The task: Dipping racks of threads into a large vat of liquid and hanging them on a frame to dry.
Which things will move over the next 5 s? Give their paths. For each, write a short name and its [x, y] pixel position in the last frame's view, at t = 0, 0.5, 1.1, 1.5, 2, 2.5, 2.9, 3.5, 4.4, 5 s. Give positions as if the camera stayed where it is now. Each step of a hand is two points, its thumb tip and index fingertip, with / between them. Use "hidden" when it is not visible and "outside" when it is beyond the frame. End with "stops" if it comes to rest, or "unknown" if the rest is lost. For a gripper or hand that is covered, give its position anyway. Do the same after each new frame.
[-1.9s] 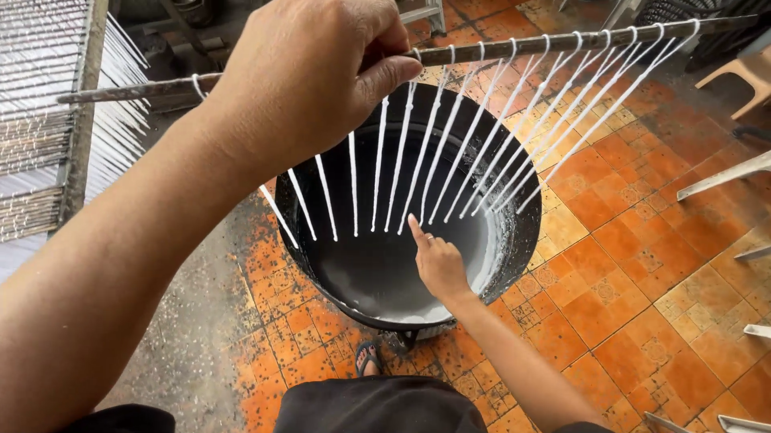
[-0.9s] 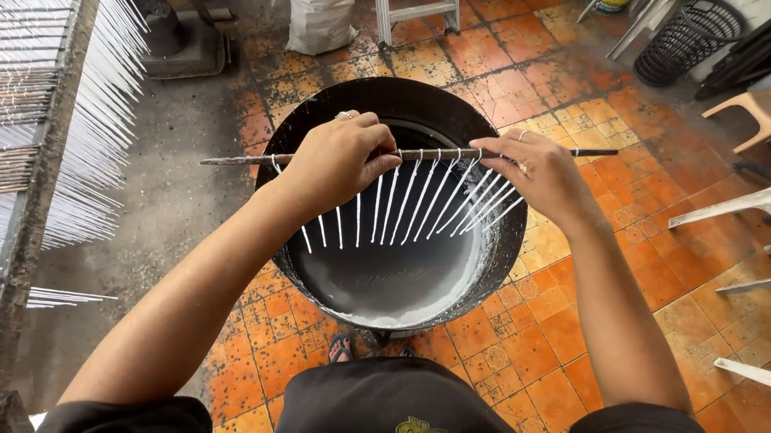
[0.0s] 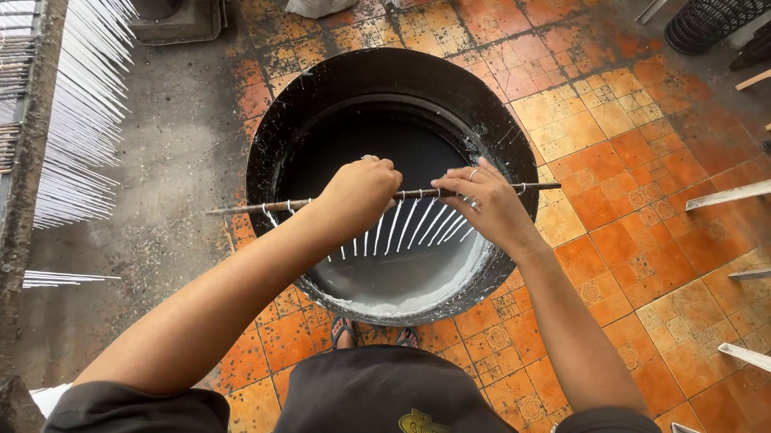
wooden rod with white threads: [392, 202] [375, 134] [379, 221] [374, 178] [381, 129] [388, 172] [392, 194] [383, 202] [393, 206] [390, 192]
left hand: [386, 202]/[389, 188] [372, 132]/[373, 122] [369, 222]/[376, 219] [366, 178]/[374, 175] [373, 105]/[381, 110] [384, 152]/[393, 157] [374, 188]/[368, 170] [363, 198]/[357, 183] [386, 205]/[387, 190] [378, 188]/[380, 179]
right hand: [440, 200]/[435, 181] [441, 246]/[436, 227] [424, 285]/[419, 271] [427, 288]/[422, 272] [486, 137]/[487, 118] [439, 169]/[438, 154] [437, 186]/[435, 175] [430, 193]/[428, 182] [437, 199]/[435, 187] [448, 198]/[451, 174]

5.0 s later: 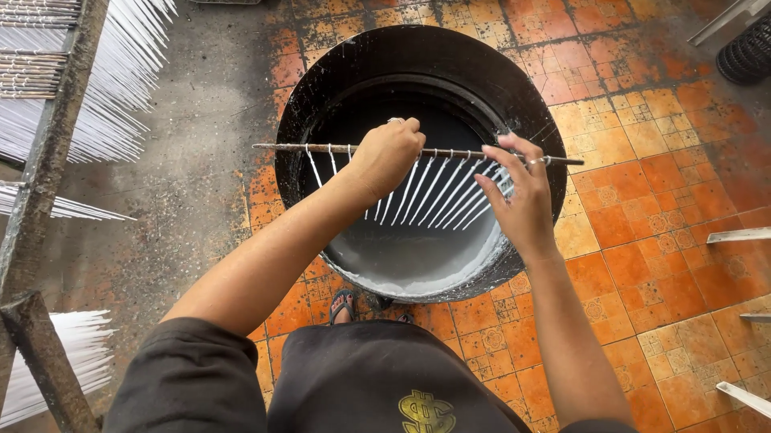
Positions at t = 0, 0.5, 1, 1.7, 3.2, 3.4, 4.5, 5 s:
wooden rod with white threads: [419, 164] [410, 208] [403, 222] [417, 136] [443, 87] [444, 86] [423, 149] [418, 209]
left hand: [408, 158]/[411, 149] [400, 207]/[400, 206] [394, 223]/[394, 219] [406, 133]/[405, 124] [425, 61]/[421, 78] [429, 66]/[422, 78] [416, 153]/[415, 143] [412, 212]/[410, 205]
right hand: [480, 174]/[486, 150] [488, 246]/[499, 241] [483, 265]/[494, 262] [455, 263]/[460, 254] [449, 261]/[450, 261] [451, 260]/[450, 262] [460, 267]/[456, 272] [460, 268]/[456, 273]

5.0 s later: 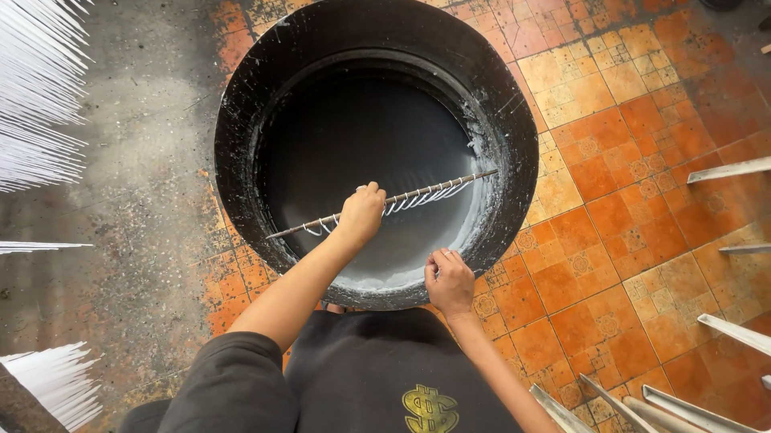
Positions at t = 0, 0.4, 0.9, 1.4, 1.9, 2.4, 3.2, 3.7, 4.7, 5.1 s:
wooden rod with white threads: [385, 203] [382, 215] [382, 158] [371, 90] [359, 91] [165, 85] outside outside outside outside
left hand: [379, 208]/[377, 201] [378, 215]/[377, 214] [374, 156]/[371, 155] [338, 72]/[355, 87] [309, 71]/[327, 86] outside/[15, 144] outside outside outside outside
right hand: [434, 264]/[431, 270] [435, 266]/[431, 271] [435, 265]/[430, 272] [430, 262]/[428, 261] [431, 265]/[420, 271] [338, 327]/[328, 337] [178, 332]/[178, 328] [250, 199]/[256, 197] [189, 168]/[199, 167] [184, 168]/[193, 166]

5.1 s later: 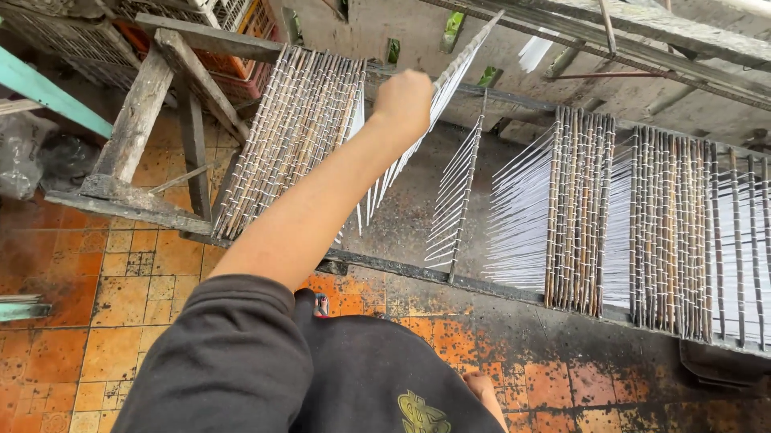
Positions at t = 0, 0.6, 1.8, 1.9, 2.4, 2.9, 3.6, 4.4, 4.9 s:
wooden rod with white threads: [410, 120] [407, 181] [419, 188] [421, 186] [429, 196] stops
left hand: [410, 109]/[415, 109] [411, 176]/[405, 175] [433, 178]/[421, 182] [430, 175]/[416, 180] [397, 204]/[395, 203] [374, 192]/[374, 190] [374, 188]/[376, 187] [449, 192]/[449, 192] [467, 188]/[455, 189]
right hand: [465, 375]/[466, 378] [467, 385]/[467, 387] [461, 372]/[459, 375] [457, 361]/[456, 366] [424, 240]/[424, 231] [417, 205]/[419, 186] [413, 210]/[420, 191] [445, 252]/[453, 244] [480, 273]/[486, 262]

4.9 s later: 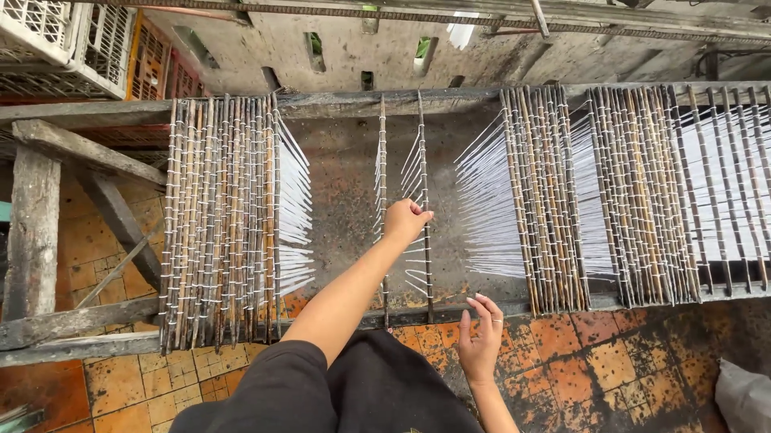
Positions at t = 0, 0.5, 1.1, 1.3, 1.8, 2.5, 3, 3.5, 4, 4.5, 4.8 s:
wooden rod with white threads: [424, 207] [431, 194] [513, 248] [505, 374] outside outside hidden outside outside outside outside
left hand: [430, 213]/[418, 218] [441, 200]/[430, 204] [545, 236]/[524, 236] [577, 387]/[566, 373] unknown
right hand: [465, 314]/[468, 300] [472, 313]/[475, 300] [433, 421]/[441, 409] outside outside outside unknown

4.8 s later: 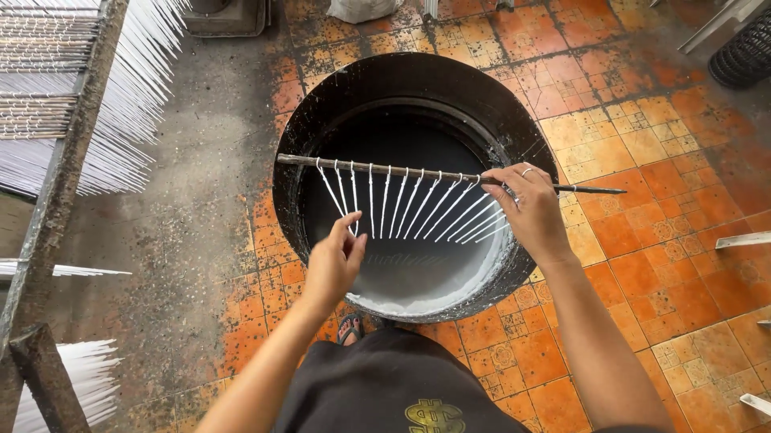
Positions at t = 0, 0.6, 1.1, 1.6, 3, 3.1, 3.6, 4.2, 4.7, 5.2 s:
wooden rod with white threads: [440, 184] [466, 158] [467, 142] [459, 166] [422, 179] [416, 202] [407, 238] [416, 123] [433, 124] [441, 195]
left hand: [364, 240]/[361, 218] [369, 224]/[360, 190] [366, 241]/[361, 209] [382, 217]/[381, 213] [407, 189]/[405, 179] [406, 211]/[403, 202] [398, 242]/[394, 239] [399, 119]/[393, 120] [413, 117]/[404, 115] [417, 194]/[417, 185]
right hand: [485, 184]/[485, 178] [529, 160]/[529, 150] [549, 148]/[548, 137] [523, 170]/[521, 161] [447, 284]/[451, 267] [453, 284]/[449, 274] [458, 286]/[448, 282] [457, 288]/[448, 288] [460, 273]/[455, 267] [545, 207]/[537, 180]

